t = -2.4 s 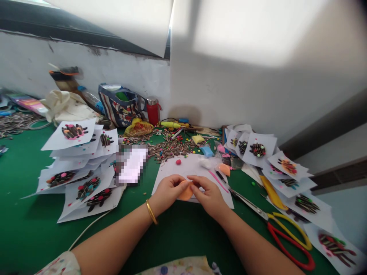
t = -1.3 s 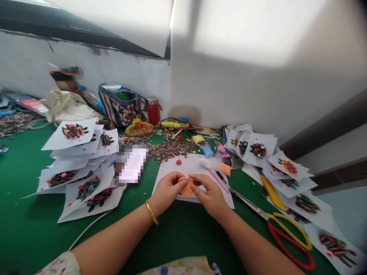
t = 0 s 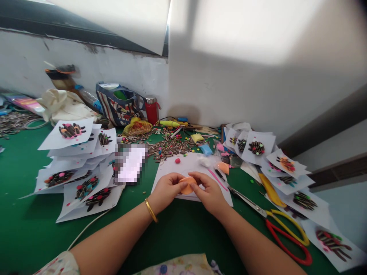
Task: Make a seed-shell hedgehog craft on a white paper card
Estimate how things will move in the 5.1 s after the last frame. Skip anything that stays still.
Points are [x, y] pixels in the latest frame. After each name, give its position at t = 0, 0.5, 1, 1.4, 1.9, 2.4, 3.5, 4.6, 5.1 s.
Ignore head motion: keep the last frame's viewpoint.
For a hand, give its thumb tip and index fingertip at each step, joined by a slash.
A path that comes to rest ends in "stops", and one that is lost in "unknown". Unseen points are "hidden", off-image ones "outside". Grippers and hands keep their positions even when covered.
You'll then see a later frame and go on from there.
flat orange clay disc: [187, 186] [189, 184] [198, 172] [191, 175] stops
left hand: [190, 182]/[187, 182] [190, 183]/[189, 176] [181, 171]/[179, 165] [181, 182]/[183, 170] [180, 185]/[184, 174] [181, 184]/[192, 182] [181, 187]/[194, 181] [192, 190]/[200, 179] [187, 186]/[191, 177]
right hand: [191, 184]/[189, 174] [194, 179]/[193, 180] [202, 170]/[200, 170] [195, 172]/[193, 171] [193, 174]/[190, 173] [196, 172]/[190, 170] [204, 175]/[197, 169] [201, 180]/[193, 172] [201, 180]/[193, 170]

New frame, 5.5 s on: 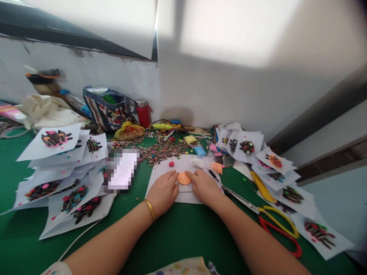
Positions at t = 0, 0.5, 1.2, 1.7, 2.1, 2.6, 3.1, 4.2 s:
right hand: [195, 181]/[187, 171] [196, 182]/[184, 172] [198, 180]/[188, 169] [201, 187]/[188, 178] [204, 191]/[189, 180] [200, 188]/[190, 173] [203, 192]/[189, 180] [190, 195]/[179, 184]

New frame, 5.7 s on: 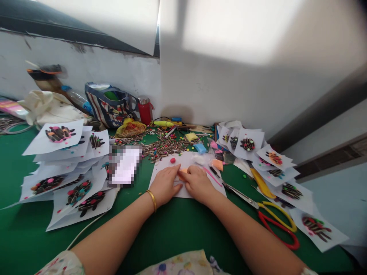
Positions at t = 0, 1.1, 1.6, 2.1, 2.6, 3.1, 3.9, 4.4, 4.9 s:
left hand: [180, 184]/[181, 166] [180, 185]/[181, 165] [180, 185]/[182, 165] [180, 184]/[179, 164] [180, 184]/[180, 164] [180, 185]/[180, 165] [181, 185]/[188, 177] stops
right hand: [187, 181]/[179, 174] [189, 175]/[182, 167] [189, 175]/[184, 170] [184, 181]/[178, 172] [184, 181]/[177, 174] [191, 187]/[179, 181] [200, 186]/[189, 180] [201, 184]/[191, 179] [199, 183]/[191, 173]

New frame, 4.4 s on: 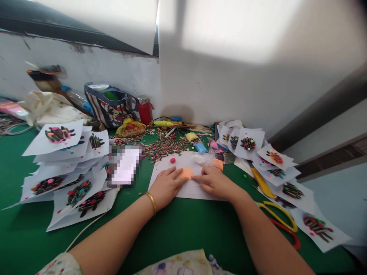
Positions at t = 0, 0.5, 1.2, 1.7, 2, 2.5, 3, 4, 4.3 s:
left hand: [182, 186]/[189, 179] [182, 186]/[189, 178] [180, 186]/[183, 166] [178, 187]/[180, 165] [178, 187]/[178, 163] [178, 187]/[179, 163] [176, 188]/[180, 169] [180, 185]/[181, 172] [181, 184]/[184, 174]
right hand: [201, 185]/[191, 179] [200, 184]/[191, 173] [192, 175]/[186, 168] [189, 179]/[181, 171] [189, 182]/[179, 175] [194, 182]/[186, 174] [194, 182]/[186, 173] [222, 159]/[218, 152] [222, 158]/[221, 150]

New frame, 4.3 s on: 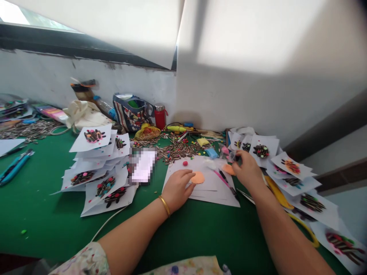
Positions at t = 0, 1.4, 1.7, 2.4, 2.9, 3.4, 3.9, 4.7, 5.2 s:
black clay in clear wrapper: [236, 159] [205, 182] [205, 182] [205, 182] [205, 182] stops
left hand: [194, 185]/[197, 175] [178, 169]/[170, 155] [178, 172]/[171, 157] [178, 172]/[172, 158] [176, 164]/[170, 151] [176, 166]/[170, 152] [179, 169]/[172, 155] [198, 183]/[198, 183] [198, 184]/[201, 183]
right hand: [234, 163]/[234, 155] [204, 186]/[201, 179] [204, 186]/[200, 180] [203, 186]/[200, 179] [204, 186]/[200, 179] [203, 186]/[200, 179] [203, 187]/[199, 179] [204, 189]/[199, 182] [204, 189]/[201, 183]

